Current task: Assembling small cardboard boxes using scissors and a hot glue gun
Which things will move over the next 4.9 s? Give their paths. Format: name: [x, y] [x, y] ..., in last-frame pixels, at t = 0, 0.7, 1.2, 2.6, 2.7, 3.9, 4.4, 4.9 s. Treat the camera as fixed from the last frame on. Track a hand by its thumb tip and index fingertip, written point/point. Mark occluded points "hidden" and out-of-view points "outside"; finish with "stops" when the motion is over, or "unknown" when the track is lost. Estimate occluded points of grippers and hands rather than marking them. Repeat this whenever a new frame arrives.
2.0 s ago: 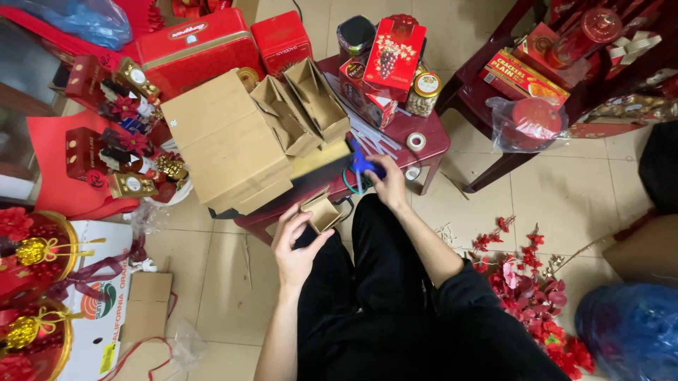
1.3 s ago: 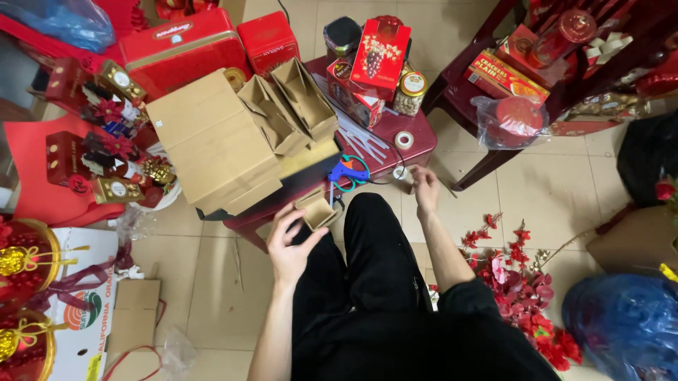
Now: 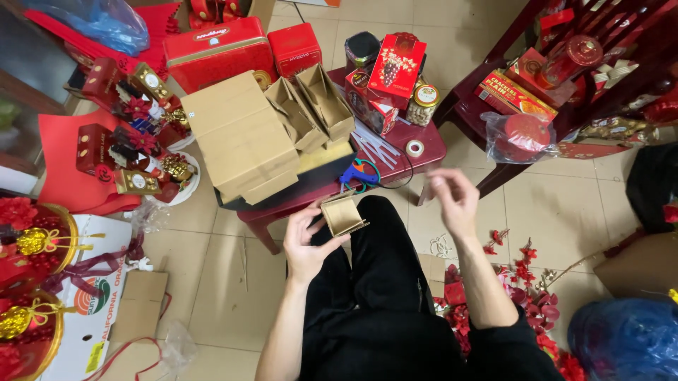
small cardboard box: [342, 216] [332, 211] [332, 202] [341, 200] [344, 201] [354, 201] stops
small roll of clear tape: [429, 188] [370, 215] [357, 226] [375, 226] [377, 227] [381, 225] [389, 224] [382, 228]
left hand: [350, 238]/[320, 213] [346, 227]/[349, 216] [343, 220]/[351, 217] [356, 208]/[336, 205] [361, 212]/[338, 208] [360, 218]/[351, 207] [357, 213]/[349, 203] [351, 215]/[336, 201]
right hand: [433, 177]/[428, 172] [373, 216]/[369, 217] [353, 208]/[348, 213] [378, 226]/[376, 217] [380, 226]/[376, 218] [384, 219]/[380, 211] [390, 222]/[388, 213] [382, 230]/[384, 220]

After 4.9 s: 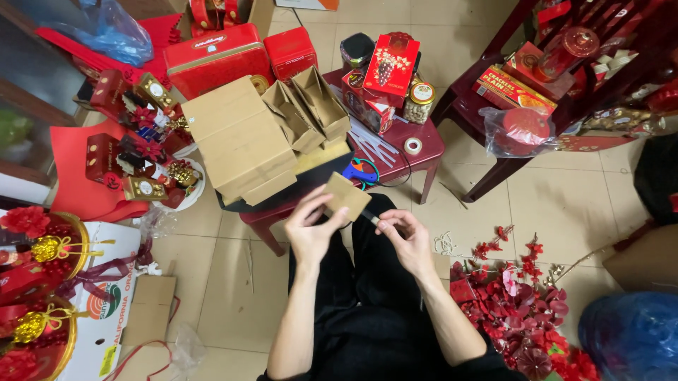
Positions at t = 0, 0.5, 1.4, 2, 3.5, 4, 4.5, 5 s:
blue hot glue gun: [354, 173] [354, 173] [354, 173] [354, 173] [354, 173] [354, 173] [354, 151] [343, 171]
small cardboard box: [347, 197] [342, 205] [352, 230] [373, 243] [344, 219] [322, 214] [321, 217] [315, 232]
small roll of clear tape: [377, 222] [374, 223] [371, 221] [369, 219] [352, 216] [334, 212] [336, 208] [326, 223]
left hand: [346, 211]/[330, 197] [328, 209]/[320, 200] [328, 222]/[336, 221] [377, 262]/[373, 242] [337, 223]/[336, 196] [319, 221]/[319, 209] [326, 217]/[308, 202] [318, 235]/[304, 216]
right hand: [379, 225]/[380, 215] [375, 228]/[377, 218] [371, 234]/[368, 218] [368, 216]/[364, 203] [352, 217]/[351, 209] [369, 195]/[367, 195] [356, 173]/[363, 162] [368, 185]/[376, 173]

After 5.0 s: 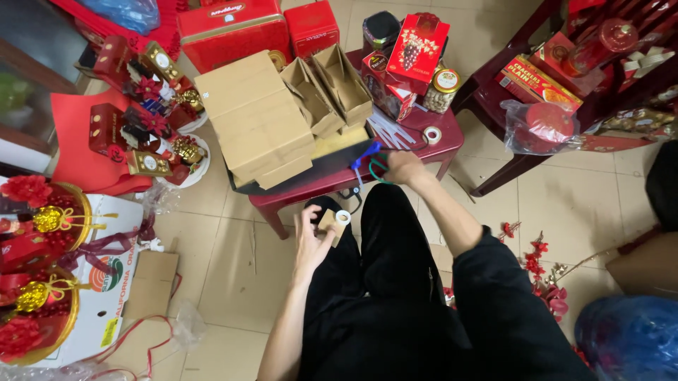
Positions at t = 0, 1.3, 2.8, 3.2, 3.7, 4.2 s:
small cardboard box: [331, 225] [345, 223] [360, 205] [345, 199] [352, 204] [364, 211]
small roll of clear tape: [342, 217] [345, 204] [353, 185] [338, 180] [345, 184] [354, 178]
green-handled scissors: [376, 167] [429, 230] [379, 180] [426, 203] [413, 200] [413, 203]
left hand: [333, 229]/[320, 208] [343, 227]/[348, 204] [359, 213]/[359, 187] [344, 206]/[349, 172] [350, 209]/[356, 177] [359, 219]/[359, 173]
right hand: [386, 178]/[395, 166] [426, 241]/[438, 234] [374, 196]/[383, 179] [420, 223]/[438, 201] [412, 219]/[428, 192] [415, 222]/[432, 198]

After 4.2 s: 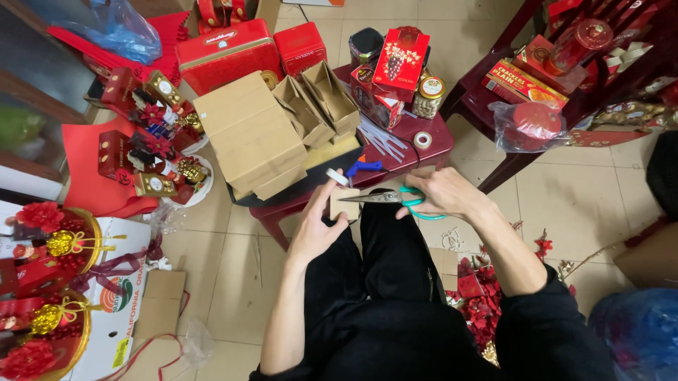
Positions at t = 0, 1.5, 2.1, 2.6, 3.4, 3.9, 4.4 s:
small cardboard box: [344, 203] [409, 186] [472, 204] [438, 158] [403, 122] stops
small roll of clear tape: [337, 177] [379, 173] [425, 153] [413, 146] stops
green-handled scissors: [397, 198] [447, 146] stops
large stepped cardboard box: [250, 134] [250, 134] [250, 134] [250, 134] [261, 135] [244, 157] [218, 172]
narrow open cardboard box: [331, 98] [331, 98] [331, 98] [331, 98] [331, 98] [333, 96] [364, 112]
left hand: [344, 215]/[341, 171] [404, 198]/[386, 160] [420, 150]/[420, 142] [389, 202]/[387, 192] [235, 149]/[227, 156] [227, 199]/[219, 190] [205, 219]/[205, 210]
right hand: [401, 216]/[416, 192] [404, 198]/[416, 165] [463, 203]/[480, 193] [420, 166]/[443, 144] [316, 152]/[316, 162] [337, 125]/[355, 91] [380, 124]/[390, 119]

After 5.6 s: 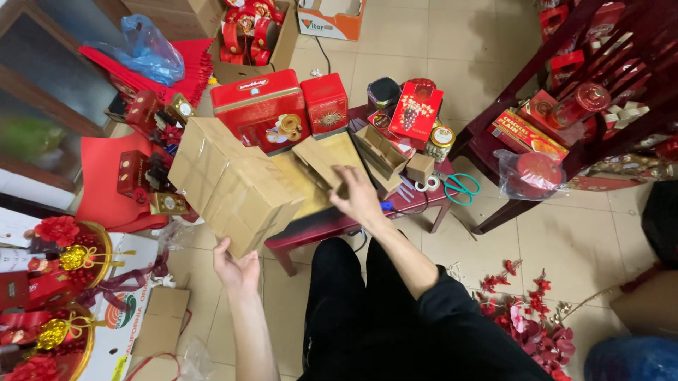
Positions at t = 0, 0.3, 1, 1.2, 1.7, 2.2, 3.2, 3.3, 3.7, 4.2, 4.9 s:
large stepped cardboard box: [231, 185] [231, 179] [298, 141] [307, 141] [306, 134] [323, 129] [312, 133] [305, 132] [285, 132] stops
narrow open cardboard box: [323, 166] [375, 134] stops
red tray with gold lining: [309, 185] [309, 185] [309, 185] [309, 185] [309, 185] [272, 192] [276, 186] [289, 185] stops
left hand: [228, 238]/[219, 224] [231, 233]/[214, 217] [302, 181]/[263, 152] [310, 194]/[274, 166] [292, 201]/[283, 178] [297, 228]/[283, 231] [261, 213]/[225, 233] [266, 211]/[209, 216] [267, 215]/[262, 218] [306, 182]/[260, 157] [297, 184]/[261, 163]
right hand: [330, 194]/[333, 166] [382, 161]/[397, 139] [330, 169]/[339, 145] [340, 160]/[350, 151] [310, 194]/[333, 147] [331, 172]/[346, 150] [333, 169]/[340, 129] [333, 164]/[330, 127] [316, 150]/[323, 119] [314, 185]/[320, 141] [312, 180]/[320, 139]

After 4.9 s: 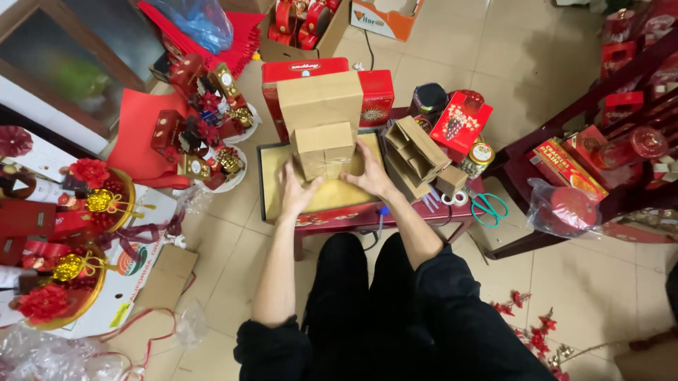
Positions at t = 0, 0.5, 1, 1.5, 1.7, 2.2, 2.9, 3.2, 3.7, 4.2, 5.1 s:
blue hot glue gun: [383, 212] [383, 212] [383, 212] [383, 212] [383, 212] [386, 213] [409, 158] [396, 149] [395, 144] [391, 147] [387, 158]
left hand: [325, 180]/[292, 154] [321, 178]/[291, 153] [320, 177]/[290, 150] [320, 177]/[289, 150] [319, 179]/[288, 153] [316, 183]/[284, 157] [319, 181]/[289, 156] [322, 180]/[289, 152] [333, 175]/[284, 140] [356, 162]/[290, 144] [354, 163]/[295, 142]
right hand: [341, 179]/[354, 139] [341, 176]/[354, 139] [342, 176]/[356, 140] [345, 177]/[356, 142] [377, 174]/[376, 164] [390, 223]/[394, 201] [407, 162]/[396, 165] [394, 149]/[382, 157] [395, 147]/[381, 154] [389, 151]/[378, 158] [378, 161]/[374, 172]

